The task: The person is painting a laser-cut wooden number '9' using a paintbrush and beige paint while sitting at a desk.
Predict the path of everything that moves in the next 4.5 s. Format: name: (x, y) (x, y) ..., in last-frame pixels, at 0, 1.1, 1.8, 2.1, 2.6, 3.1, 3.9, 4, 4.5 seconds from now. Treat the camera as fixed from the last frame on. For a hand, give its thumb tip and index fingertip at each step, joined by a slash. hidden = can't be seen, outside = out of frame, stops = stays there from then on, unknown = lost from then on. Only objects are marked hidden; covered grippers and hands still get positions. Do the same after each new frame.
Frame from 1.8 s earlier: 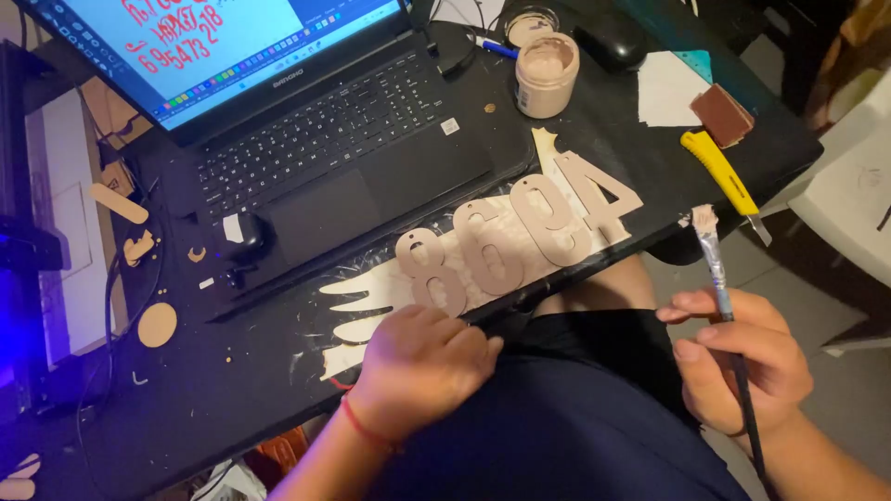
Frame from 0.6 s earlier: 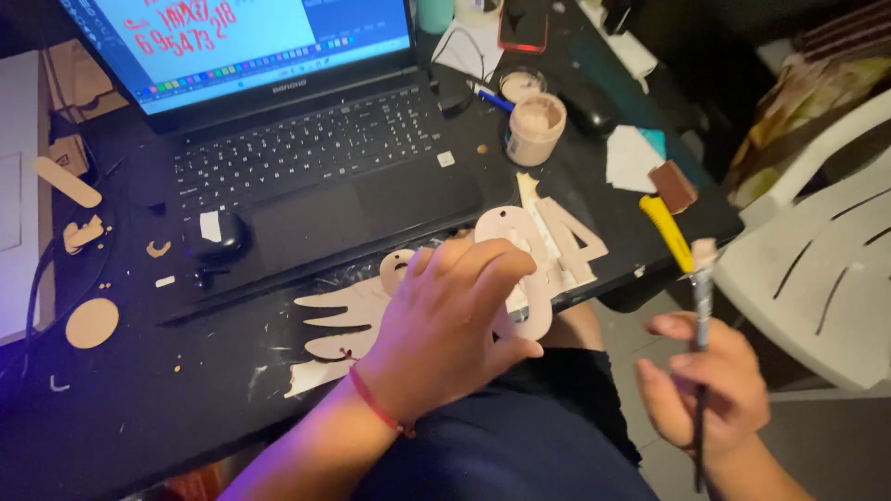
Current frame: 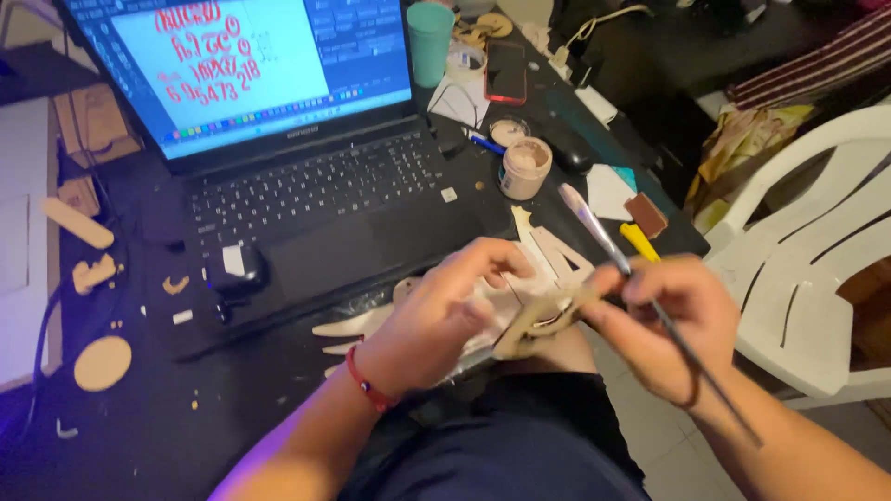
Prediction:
wooden number cutout: (543, 317) (440, 240) (359, 195) (368, 198) (395, 201) (425, 233) stops
black-handled paintbrush: (659, 312) (628, 182) (550, 120) (550, 119) (604, 104) (605, 263) (580, 288) (589, 282) (593, 298)
left hand: (479, 302)/(526, 275) (427, 299)/(459, 273) (358, 248)/(402, 200) (371, 255)/(393, 204) (396, 254)/(427, 225) (398, 275)/(471, 261) (387, 273)/(472, 278) (389, 281)/(448, 281) (386, 282)/(461, 284)
right hand: (590, 310)/(630, 295) (591, 152)/(594, 153) (538, 125)/(542, 128) (531, 135)/(542, 139) (615, 83)/(613, 97) (600, 273)/(613, 257) (539, 302)/(553, 272) (546, 292)/(557, 263) (530, 285)/(540, 252)

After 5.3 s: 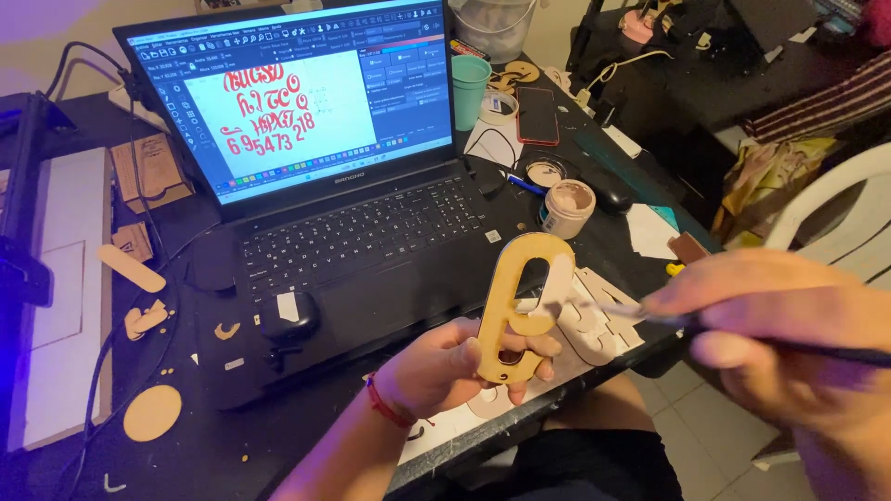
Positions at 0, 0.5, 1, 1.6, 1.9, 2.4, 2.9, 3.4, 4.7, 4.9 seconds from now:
wooden number cutout: (525, 309) (529, 318) (533, 325) (540, 329) (532, 317) (532, 319) (540, 329) (534, 323) (433, 264) (431, 263)
black-handled paintbrush: (731, 334) (741, 335) (749, 300) (747, 315) (715, 400) (638, 411) (689, 351) (609, 400) (604, 152) (599, 156)
left hand: (476, 349)/(532, 354) (482, 357)/(548, 367) (485, 366)/(537, 370) (494, 367)/(556, 379) (497, 370)/(567, 355) (508, 373)/(556, 367) (503, 379)/(552, 377) (503, 374)/(549, 366) (468, 328)/(479, 256) (461, 331)/(454, 238)
right hand: (708, 348)/(715, 315) (695, 357)/(692, 325) (691, 323)/(691, 305) (682, 330)/(675, 288) (666, 399)/(686, 363) (581, 406)/(593, 378) (602, 338)/(617, 313) (585, 401)/(564, 356) (584, 165)/(596, 170) (583, 169)/(594, 177)

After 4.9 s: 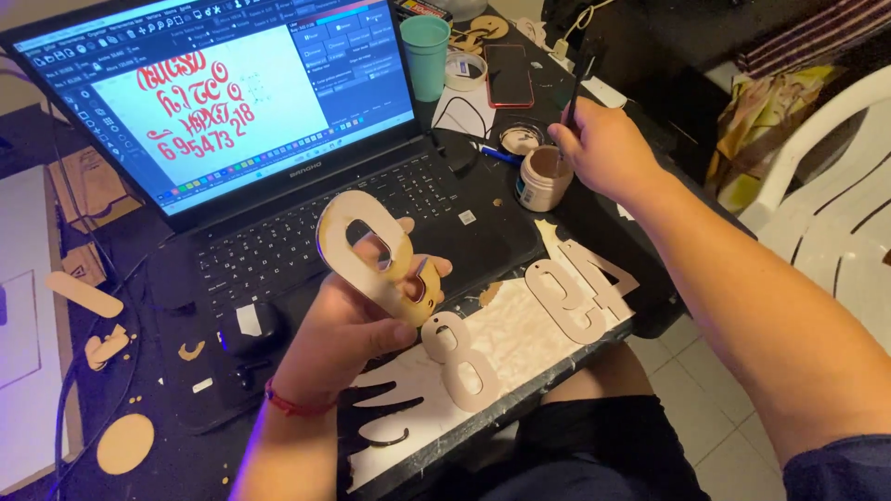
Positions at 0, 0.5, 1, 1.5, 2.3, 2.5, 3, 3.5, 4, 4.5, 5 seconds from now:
wooden number cutout: (379, 259) (422, 265) (481, 312) (480, 323) (489, 316) (487, 312) (482, 308) (480, 311) stops
black-handled paintbrush: (571, 111) (633, 100) (679, 232) (653, 230) (661, 372) (640, 390) (662, 381) (687, 361) (684, 354) (688, 354) (690, 361)
left hand: (414, 334)/(407, 225) (426, 335)/(442, 250) (447, 380)/(520, 325) (441, 404)/(519, 339) (474, 404)/(527, 317) (477, 396)/(517, 294) (476, 394)/(517, 300) (473, 400)/(522, 301) (481, 405)/(528, 327) (475, 405)/(523, 318) (475, 407)/(525, 309)
right hand: (554, 128)/(567, 136) (635, 75)/(641, 88) (678, 240)/(687, 219) (625, 236)/(637, 223) (603, 334)/(631, 327) (585, 350)/(606, 348) (602, 342)/(627, 342) (631, 327)/(654, 328) (621, 309)/(641, 315) (621, 306)/(640, 309) (625, 318)/(656, 324)

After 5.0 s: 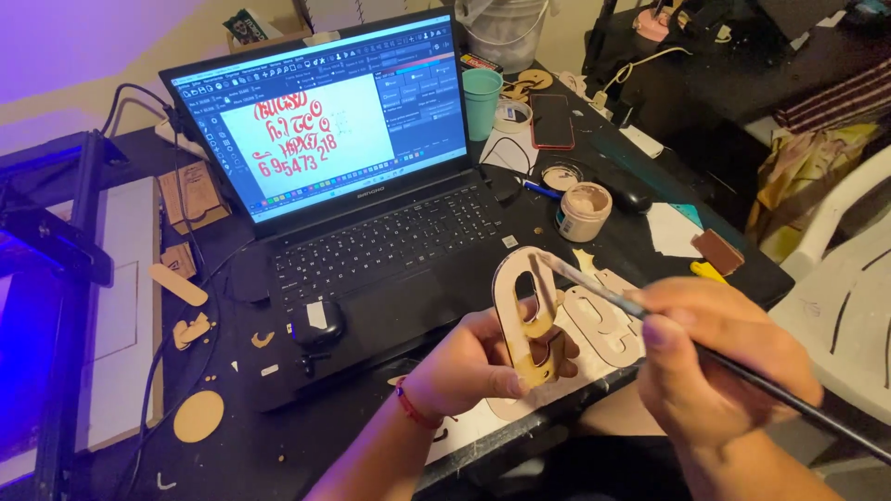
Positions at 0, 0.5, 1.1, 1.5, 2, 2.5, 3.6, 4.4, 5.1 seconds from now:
wooden number cutout: (528, 319) (528, 322) (530, 325) (530, 322) (522, 317) (528, 323) (523, 314) (511, 310) (492, 290)
black-handled paintbrush: (710, 354) (681, 366) (665, 391) (664, 401) (655, 385) (653, 383) (645, 446) (668, 418) (730, 227)
left hand: (521, 390)/(564, 319) (502, 389)/(563, 324) (493, 387)/(556, 344) (487, 388)/(549, 342) (485, 386)/(542, 353) (487, 384)/(526, 372) (481, 379)/(528, 362) (470, 371)/(523, 353) (495, 375)/(508, 284)
right hand: (655, 316)/(681, 323) (619, 347)/(646, 336) (596, 378)/(613, 359) (593, 405)/(611, 386) (602, 386)/(614, 361) (596, 384)/(611, 362) (585, 447)/(611, 436) (640, 431)/(648, 408) (674, 221)/(680, 223)

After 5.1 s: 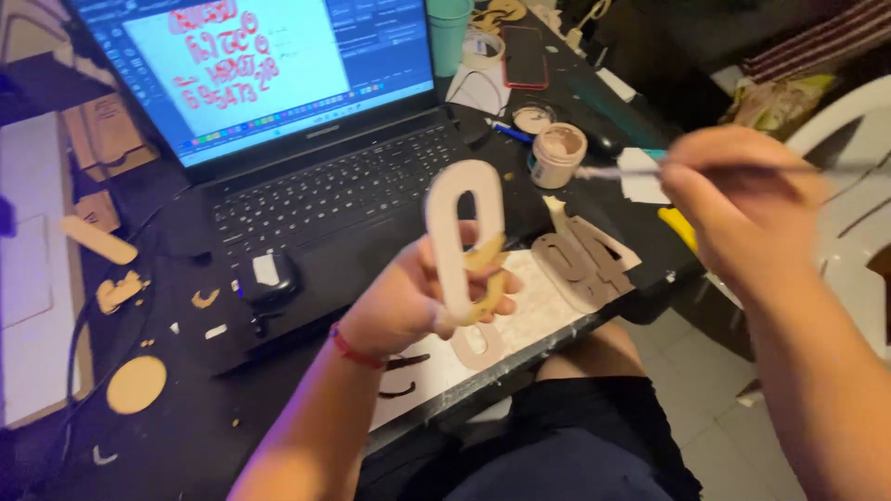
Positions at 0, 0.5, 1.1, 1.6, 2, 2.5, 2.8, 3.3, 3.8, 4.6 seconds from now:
wooden number cutout: (466, 242) (436, 221) (465, 233) (479, 248) (480, 252) (488, 263) (486, 265) stops
black-handled paintbrush: (724, 170) (592, 93) (726, 114) (682, 279) (679, 266) (685, 277) (698, 295) (684, 308) (663, 347) (659, 360)
left hand: (470, 333)/(484, 235) (436, 315)/(451, 275) (462, 318)/(482, 251) (460, 331)/(517, 267) (448, 340)/(496, 259) (445, 348)/(522, 301) (437, 355)/(523, 298) (433, 360)/(531, 282) (444, 359)/(529, 283) (444, 360)/(494, 314)
right hand: (664, 164)/(671, 166) (568, 114)/(578, 124) (711, 93)/(716, 121) (667, 288)/(690, 276) (685, 274)/(716, 266) (686, 276)/(703, 271) (729, 303)/(738, 292) (694, 309)/(679, 310) (638, 343)/(642, 332) (609, 348)/(635, 336)

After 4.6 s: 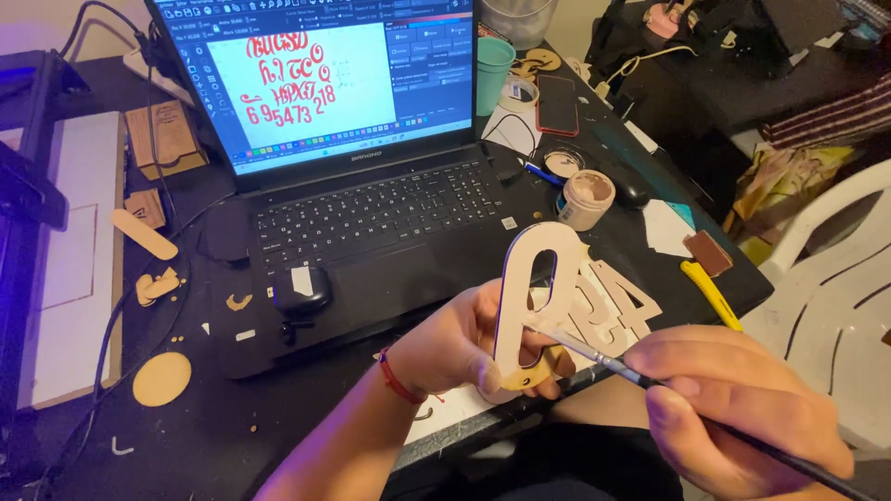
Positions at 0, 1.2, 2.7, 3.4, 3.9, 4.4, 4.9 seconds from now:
wooden number cutout: (536, 306) (534, 305) (535, 328) (537, 315) (540, 318) (536, 312) (457, 307)
black-handled paintbrush: (703, 411) (719, 394) (772, 344) (743, 391) (740, 284) (760, 248) (625, 353)
left hand: (491, 387)/(539, 347) (479, 381)/(558, 321) (456, 398)/(559, 340) (471, 383)/(566, 334) (470, 385)/(550, 344) (481, 380)/(551, 327) (511, 374)/(528, 266)
right hand: (650, 393)/(680, 384) (679, 390)/(712, 375) (726, 364)/(753, 318) (733, 408)/(770, 398) (724, 306)/(770, 296) (801, 270)/(819, 268) (585, 323)/(576, 294)

